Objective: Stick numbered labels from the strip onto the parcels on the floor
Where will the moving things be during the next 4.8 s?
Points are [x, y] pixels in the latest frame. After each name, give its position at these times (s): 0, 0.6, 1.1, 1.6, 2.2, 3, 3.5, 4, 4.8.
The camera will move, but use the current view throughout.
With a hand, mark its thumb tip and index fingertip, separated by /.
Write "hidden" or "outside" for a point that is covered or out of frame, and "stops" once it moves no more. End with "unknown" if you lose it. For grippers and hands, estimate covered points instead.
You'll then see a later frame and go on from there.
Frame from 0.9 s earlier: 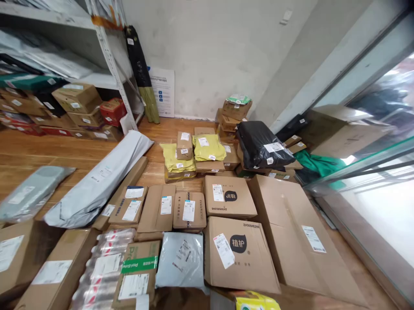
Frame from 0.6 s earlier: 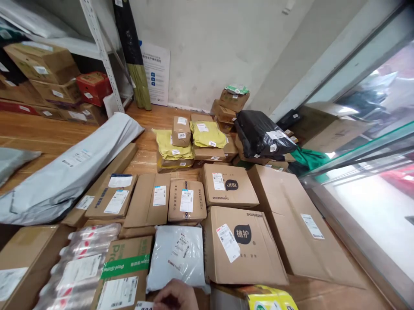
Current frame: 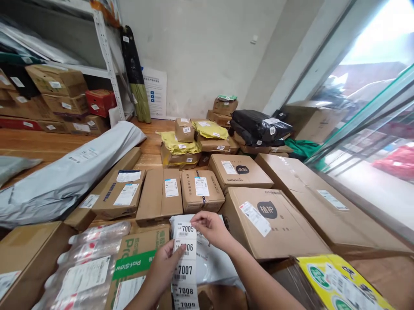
strip of numbered labels: [185, 265] [182, 281] [179, 293] [185, 293] [188, 295] outside outside [236, 309] [216, 298]
label 7005: [185, 229] [201, 214] [205, 207] stops
label 7006: [186, 248] [183, 265] [180, 278] [186, 270] [188, 261] [219, 232] [226, 234] hidden hidden
label 7007: [184, 271] [181, 289] [179, 304] [186, 293] [189, 280] hidden hidden hidden hidden
label 7008: [186, 292] hidden hidden outside [187, 297] outside hidden hidden [217, 307]
right hand: [190, 224]/[190, 225] [203, 214]/[203, 215] [207, 206]/[209, 207] [203, 229]/[198, 230] [193, 257]/[192, 257] [223, 230]/[225, 235] [227, 233]/[231, 232] [228, 231]/[227, 232] [219, 217]/[216, 220]

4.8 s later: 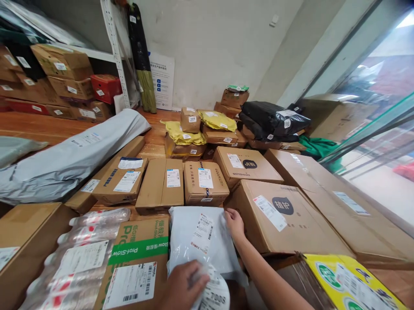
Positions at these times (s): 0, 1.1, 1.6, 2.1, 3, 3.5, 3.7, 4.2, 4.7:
strip of numbered labels: [213, 293] [151, 270] [142, 278] [133, 296] outside outside outside outside outside
label 7007: hidden [154, 222] [142, 229] [147, 221] [155, 210] stops
label 7008: [215, 303] hidden [141, 244] [133, 266] outside outside outside outside outside
label 7009: hidden hidden [140, 260] [132, 286] outside outside outside outside outside
label 7011: hidden hidden [140, 281] hidden hidden hidden hidden outside outside
right hand: [221, 211]/[218, 213] [154, 224]/[158, 220] [145, 225]/[147, 223] [161, 208]/[159, 210] [134, 256]/[137, 246] outside outside outside outside

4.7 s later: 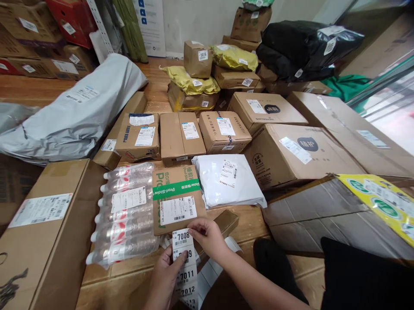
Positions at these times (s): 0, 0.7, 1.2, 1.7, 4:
strip of numbered labels: [186, 269] [177, 271] [171, 303] [172, 302] outside
label 7008: [182, 237] [179, 248] [196, 230] hidden hidden
label 7009: [184, 255] [178, 266] [179, 269] [180, 272] [143, 290]
label 7011: [186, 276] [177, 286] [176, 292] [175, 300] hidden
slim brown cardboard box: [218, 230] [218, 230] [218, 230] [218, 230] [199, 251]
left hand: [188, 249]/[185, 241] [181, 269]/[175, 272] [177, 305]/[173, 300] [176, 269]/[175, 269] [150, 299]/[148, 280]
right hand: [187, 230]/[187, 230] [186, 241]/[188, 241] [191, 228]/[196, 238] [176, 270]/[180, 264] [143, 276]/[141, 276]

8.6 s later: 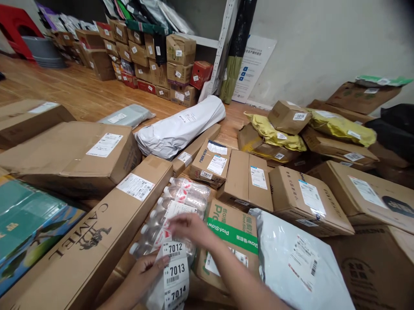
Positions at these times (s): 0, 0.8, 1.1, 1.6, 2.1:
strip of numbered labels: [175, 274] [165, 304] [160, 305] [164, 302] [167, 300]
left hand: [169, 255]/[165, 276] [173, 268]/[164, 283] [172, 275]/[164, 279] [175, 299]/[172, 287] [176, 300]/[171, 295]
right hand: [175, 220]/[174, 218] [176, 281]/[177, 276] [174, 278]/[172, 277] [176, 275]/[168, 276] [178, 274]/[168, 274]

